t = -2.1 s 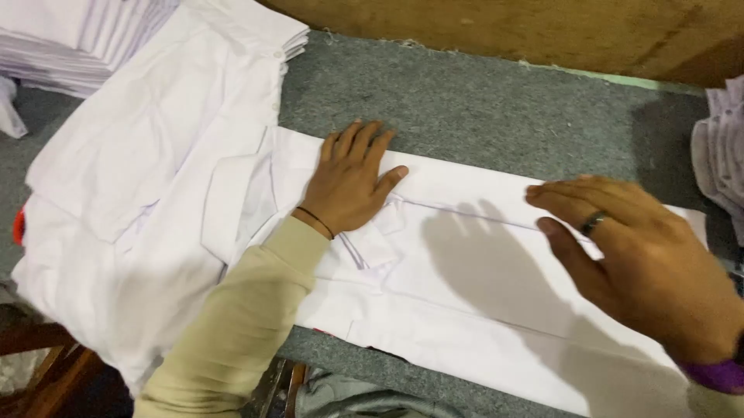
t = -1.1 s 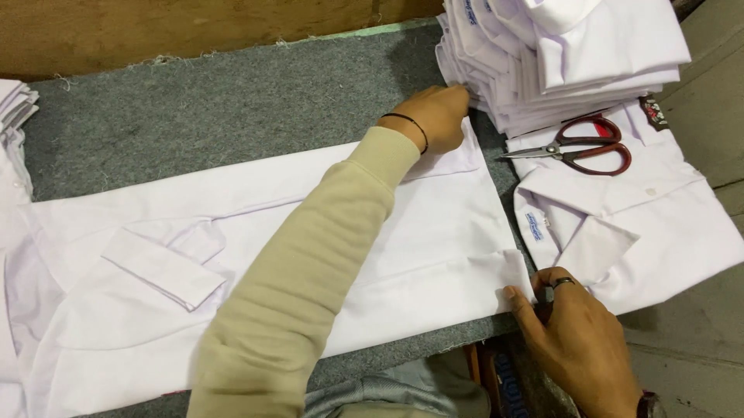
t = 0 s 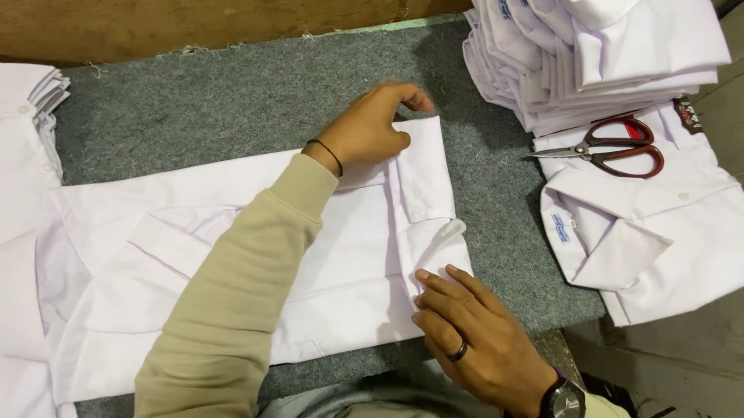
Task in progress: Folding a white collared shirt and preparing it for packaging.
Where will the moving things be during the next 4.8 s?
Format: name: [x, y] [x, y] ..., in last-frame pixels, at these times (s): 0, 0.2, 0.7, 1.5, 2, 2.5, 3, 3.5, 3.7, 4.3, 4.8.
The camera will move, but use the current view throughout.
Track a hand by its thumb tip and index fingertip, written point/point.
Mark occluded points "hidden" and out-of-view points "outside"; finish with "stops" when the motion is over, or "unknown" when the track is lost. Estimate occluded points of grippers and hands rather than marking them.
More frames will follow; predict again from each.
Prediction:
left hand: [396, 135]/[429, 115] [482, 201]/[455, 168] [431, 206]/[441, 200] [437, 229]/[434, 198] [389, 208]/[414, 202] [433, 207]/[435, 210] [422, 244]/[428, 217] [423, 214]/[425, 214] [442, 230]/[436, 208] [451, 215]/[448, 211] [442, 233]/[428, 237]
right hand: [423, 327]/[418, 317] [423, 328]/[422, 318] [432, 353]/[410, 333] [460, 343]/[461, 306] [426, 308]/[426, 261] [418, 313]/[425, 266] [414, 332]/[423, 272] [405, 354]/[418, 274] [401, 350]/[417, 272] [470, 274]/[461, 244] [462, 247]/[462, 236]

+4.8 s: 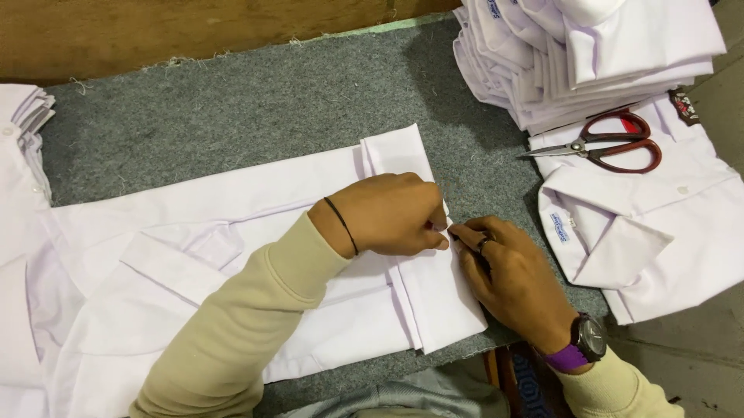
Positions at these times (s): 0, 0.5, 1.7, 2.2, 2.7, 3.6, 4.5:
white collared shirt: [244, 276] [240, 277] [240, 276] [239, 277] [244, 283] [275, 278] [193, 279]
left hand: [437, 238]/[422, 243] [405, 144]/[377, 145] [393, 143]/[428, 132] [393, 133]/[428, 116] [446, 169]/[430, 133] [310, 148]/[324, 134] [107, 231]/[115, 176]
right hand: [458, 251]/[457, 239] [425, 269]/[419, 243] [436, 352]/[418, 314] [401, 389]/[409, 308] [459, 321]/[472, 281] [330, 401]/[292, 407] outside

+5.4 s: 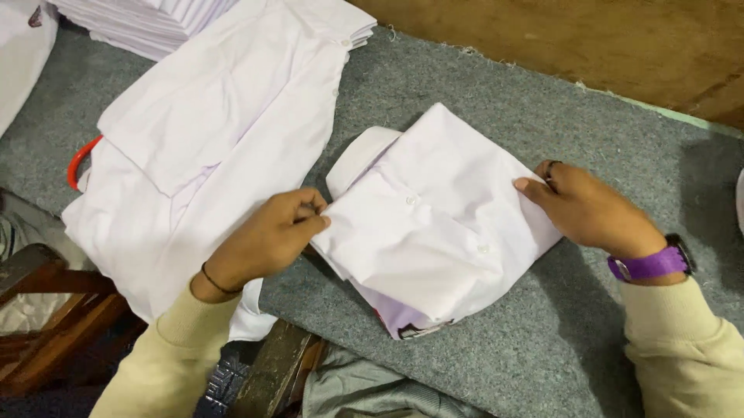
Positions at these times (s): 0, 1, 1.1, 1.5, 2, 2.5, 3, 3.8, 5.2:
white collared shirt: [430, 221] [488, 211] [487, 210] [483, 209] [479, 211] [484, 207] [485, 205] [483, 206] [489, 202]
left hand: [328, 221]/[322, 229] [414, 247]/[405, 241] [407, 251]/[393, 258] [390, 257]/[367, 294] [432, 151]/[432, 132] [490, 117]/[494, 117] [480, 117]/[486, 117] [490, 116]/[494, 115] [506, 108]/[500, 90]
right hand: [519, 182]/[545, 205] [487, 132]/[486, 135] [489, 127]/[496, 137] [478, 129]/[489, 134] [498, 129]/[495, 131] [504, 139]/[501, 128] [502, 132]/[501, 123] [497, 128]/[494, 122] [511, 124]/[502, 115]

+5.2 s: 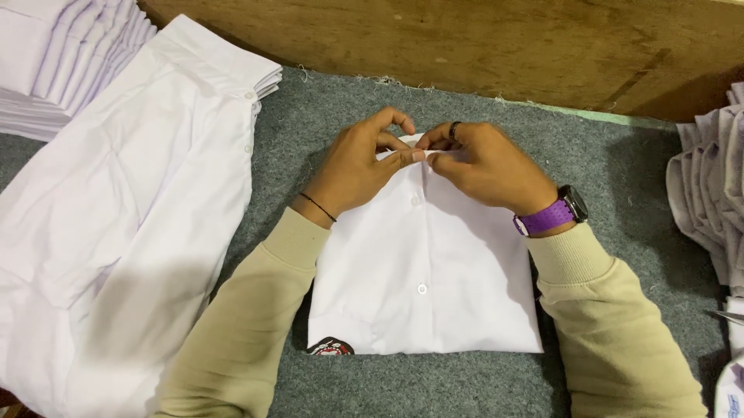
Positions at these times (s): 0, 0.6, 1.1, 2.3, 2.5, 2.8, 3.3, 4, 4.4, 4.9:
left hand: [421, 153]/[412, 133] [371, 144]/[344, 170] [369, 144]/[348, 170] [365, 161]/[352, 178] [370, 164]/[362, 166] [381, 158]/[370, 155] [390, 144]/[376, 116] [386, 340]/[370, 264] [361, 290]/[324, 217] [320, 157]/[324, 171]
right hand: [430, 165]/[422, 155] [411, 158]/[437, 150] [439, 139]/[445, 142] [431, 176]/[431, 168] [429, 172]/[431, 156] [455, 151]/[456, 153] [450, 142]/[453, 121] [395, 324]/[395, 245] [437, 292]/[445, 223] [527, 174]/[525, 182]

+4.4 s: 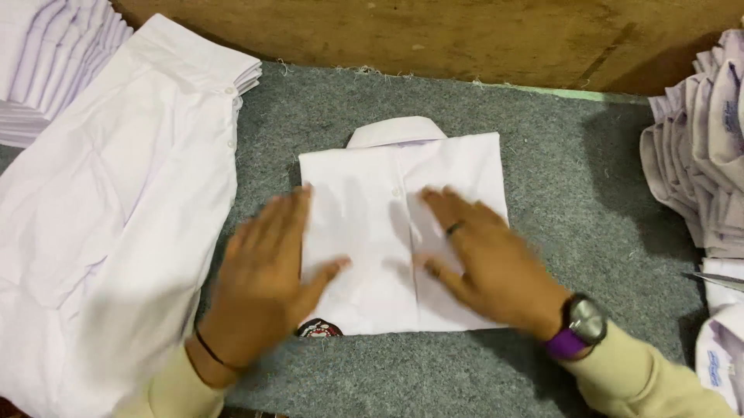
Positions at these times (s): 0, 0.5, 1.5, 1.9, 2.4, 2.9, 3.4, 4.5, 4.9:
left hand: [346, 264]/[304, 194] [301, 140]/[306, 155] [314, 143]/[305, 138] [385, 175]/[375, 127] [408, 192]/[381, 145] [371, 130]/[357, 132] [362, 125]/[361, 107] [384, 126]/[369, 103] [368, 112]/[360, 105]
right hand: [421, 263]/[426, 197] [505, 146]/[504, 155] [501, 145]/[510, 132] [449, 165]/[448, 136] [418, 193]/[425, 152] [436, 129]/[444, 137] [448, 131]/[449, 139] [416, 146]/[419, 140] [423, 131]/[424, 128]

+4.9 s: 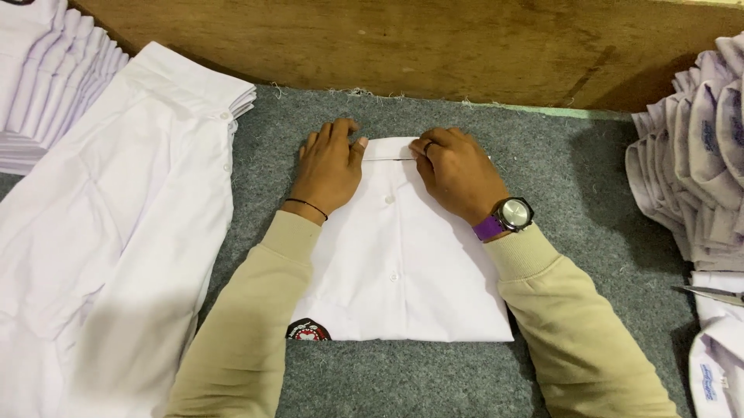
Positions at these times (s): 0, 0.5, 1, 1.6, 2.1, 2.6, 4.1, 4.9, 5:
left hand: [362, 140]/[354, 132] [340, 144]/[340, 146] [342, 162]/[346, 163] [397, 230]/[382, 176] [388, 303]/[368, 241] [375, 261]/[352, 204] [306, 165]/[301, 174] [373, 212]/[353, 167] [374, 213]/[357, 169]
right hand: [416, 156]/[416, 153] [415, 155]/[416, 154] [397, 167]/[394, 161] [394, 204]/[392, 179] [399, 285]/[406, 221] [421, 260]/[427, 204] [493, 167]/[504, 159] [418, 212]/[434, 171] [419, 213]/[432, 174]

